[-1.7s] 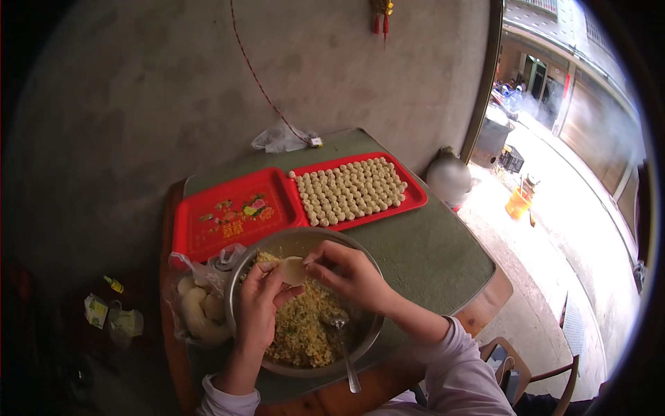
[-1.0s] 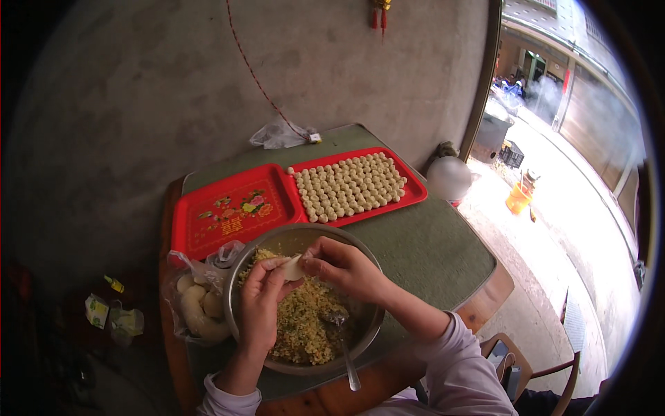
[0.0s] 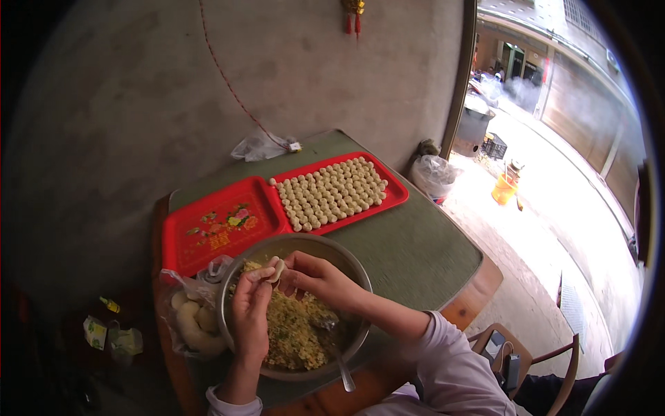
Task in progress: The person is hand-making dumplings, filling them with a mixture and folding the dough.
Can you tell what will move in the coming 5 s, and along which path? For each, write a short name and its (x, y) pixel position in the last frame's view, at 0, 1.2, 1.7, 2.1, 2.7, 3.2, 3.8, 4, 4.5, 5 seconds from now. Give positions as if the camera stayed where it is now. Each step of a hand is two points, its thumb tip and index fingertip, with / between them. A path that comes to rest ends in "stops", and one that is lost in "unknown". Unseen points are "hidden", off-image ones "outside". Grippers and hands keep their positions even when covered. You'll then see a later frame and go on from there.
round dumpling wrapper: (279, 271) (285, 279) (287, 276) (292, 277) (270, 282) (280, 284) (280, 274) (279, 275) (275, 284) (281, 288)
round dumpling wrapper: (273, 270) (252, 283) (183, 312) hidden hidden hidden hidden hidden hidden hidden
left hand: (265, 280)/(271, 270) (230, 282)/(237, 279) (180, 302)/(183, 300) (184, 300)/(184, 296) (260, 284)/(267, 261) (270, 278)/(276, 266) (268, 277)/(273, 269) (270, 279)/(274, 273) (259, 278)/(270, 267) (269, 280)/(274, 270)
right hand: (286, 273)/(285, 278) (292, 273)/(291, 272) (293, 267)/(293, 268) (293, 268)/(290, 269) (302, 263)/(300, 263) (284, 289)/(284, 287) (287, 283)/(294, 277) (288, 283)/(293, 278) (300, 257)/(295, 262) (285, 278)/(289, 276)

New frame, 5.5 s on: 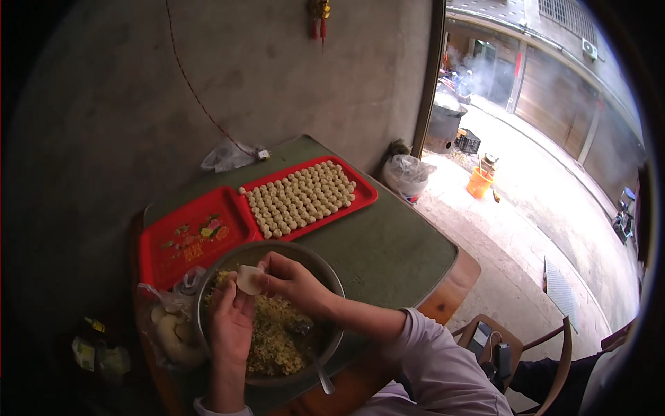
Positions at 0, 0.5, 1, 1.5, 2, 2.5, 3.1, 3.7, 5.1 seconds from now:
round dumpling wrapper: (249, 280) (255, 265) (237, 284) (254, 283) (254, 285) (270, 284) (262, 294) (250, 291) (240, 274)
left hand: (228, 286)/(232, 274) (236, 290)/(235, 272) (228, 288)/(230, 278) (234, 280)/(239, 268) (242, 280)/(244, 275) (262, 274)/(266, 277) (250, 285)/(254, 287) (249, 300)/(245, 290) (234, 270)/(238, 273)
right hand: (256, 279)/(260, 278) (260, 262)/(261, 265) (258, 267)/(259, 272) (263, 273)/(261, 276) (263, 287)/(265, 283) (275, 274)/(278, 278) (268, 287)/(271, 287) (258, 291)/(261, 285) (250, 278)/(255, 275)

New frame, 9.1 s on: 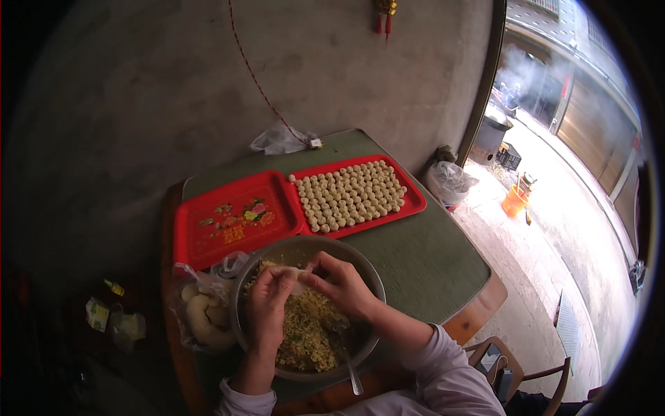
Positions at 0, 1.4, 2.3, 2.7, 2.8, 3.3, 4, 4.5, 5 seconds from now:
round dumpling wrapper: (297, 281) (295, 276) (296, 282) (293, 282) (293, 281) (301, 287) (263, 266) (253, 283) (251, 285)
left hand: (288, 272)/(291, 273) (287, 273)/(291, 272) (290, 278)/(291, 280) (288, 276)/(290, 276) (287, 277)/(289, 279) (292, 276)/(294, 278) (253, 267)/(259, 252) (246, 281)/(252, 274) (241, 283)/(248, 276)
right hand: (304, 279)/(310, 273) (303, 279)/(307, 275) (304, 279)/(309, 273) (302, 283)/(311, 276) (303, 282)/(311, 276) (306, 279)/(311, 277) (308, 269)/(305, 261) (330, 313)/(319, 303) (349, 369)/(336, 363)

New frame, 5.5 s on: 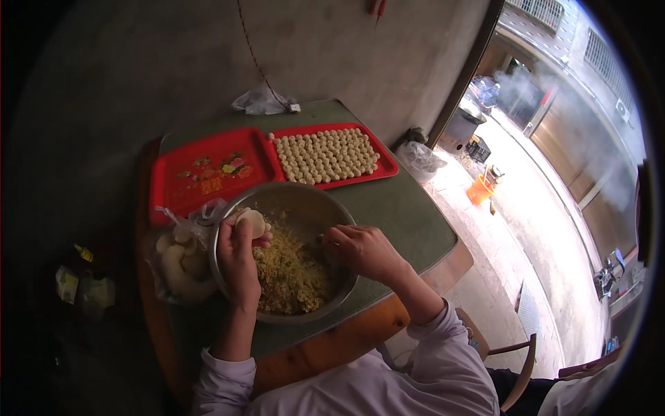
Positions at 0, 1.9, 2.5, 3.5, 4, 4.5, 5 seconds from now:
metal spoon: (322, 240) (320, 194) (308, 222) (324, 199) (313, 222) (310, 231) (305, 230)
round dumpling wrapper: (250, 224) (279, 226) (278, 221) (276, 224) (280, 223) stops
left hand: (242, 220)/(250, 215) (267, 226)/(277, 214) (266, 221)/(277, 210) (277, 230)/(282, 213) (282, 233)/(287, 214) (282, 232)/(288, 217) (277, 225)/(286, 215)
right hand: (335, 248)/(335, 241) (332, 198)/(328, 198) (311, 244)/(310, 230) (329, 209)/(332, 203) (314, 246)/(315, 231) (311, 255)/(311, 242) (308, 253)/(308, 240)

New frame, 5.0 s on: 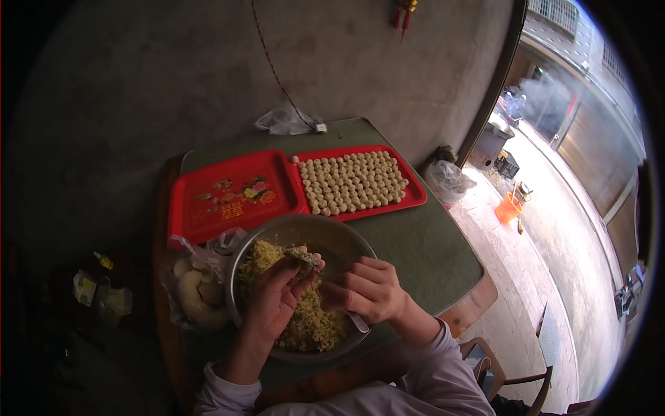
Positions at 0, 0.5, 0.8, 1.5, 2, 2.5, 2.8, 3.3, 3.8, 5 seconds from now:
metal spoon: (321, 282) (319, 280) (322, 279) (335, 339) stops
round dumpling wrapper: (300, 259) (299, 260) (300, 258) (290, 262) (304, 270) (302, 267) (291, 264) (303, 268) (313, 270) (312, 281)
left hand: (296, 264)/(306, 252) (294, 262)/(304, 251) (295, 264)/(304, 252) (293, 272)/(299, 247) (305, 274)/(311, 256) (303, 275)/(310, 254) (292, 271)/(298, 247) (301, 281)/(308, 251) (302, 274)/(315, 259) (310, 285)/(324, 268)
right hand: (325, 298)/(325, 288) (322, 301)/(322, 290) (326, 297)/(326, 286) (351, 353)/(335, 340) (339, 266)/(337, 255) (338, 281)/(333, 271) (325, 313)/(303, 298) (336, 261)/(333, 252) (333, 278)/(332, 266) (327, 289)/(326, 273)

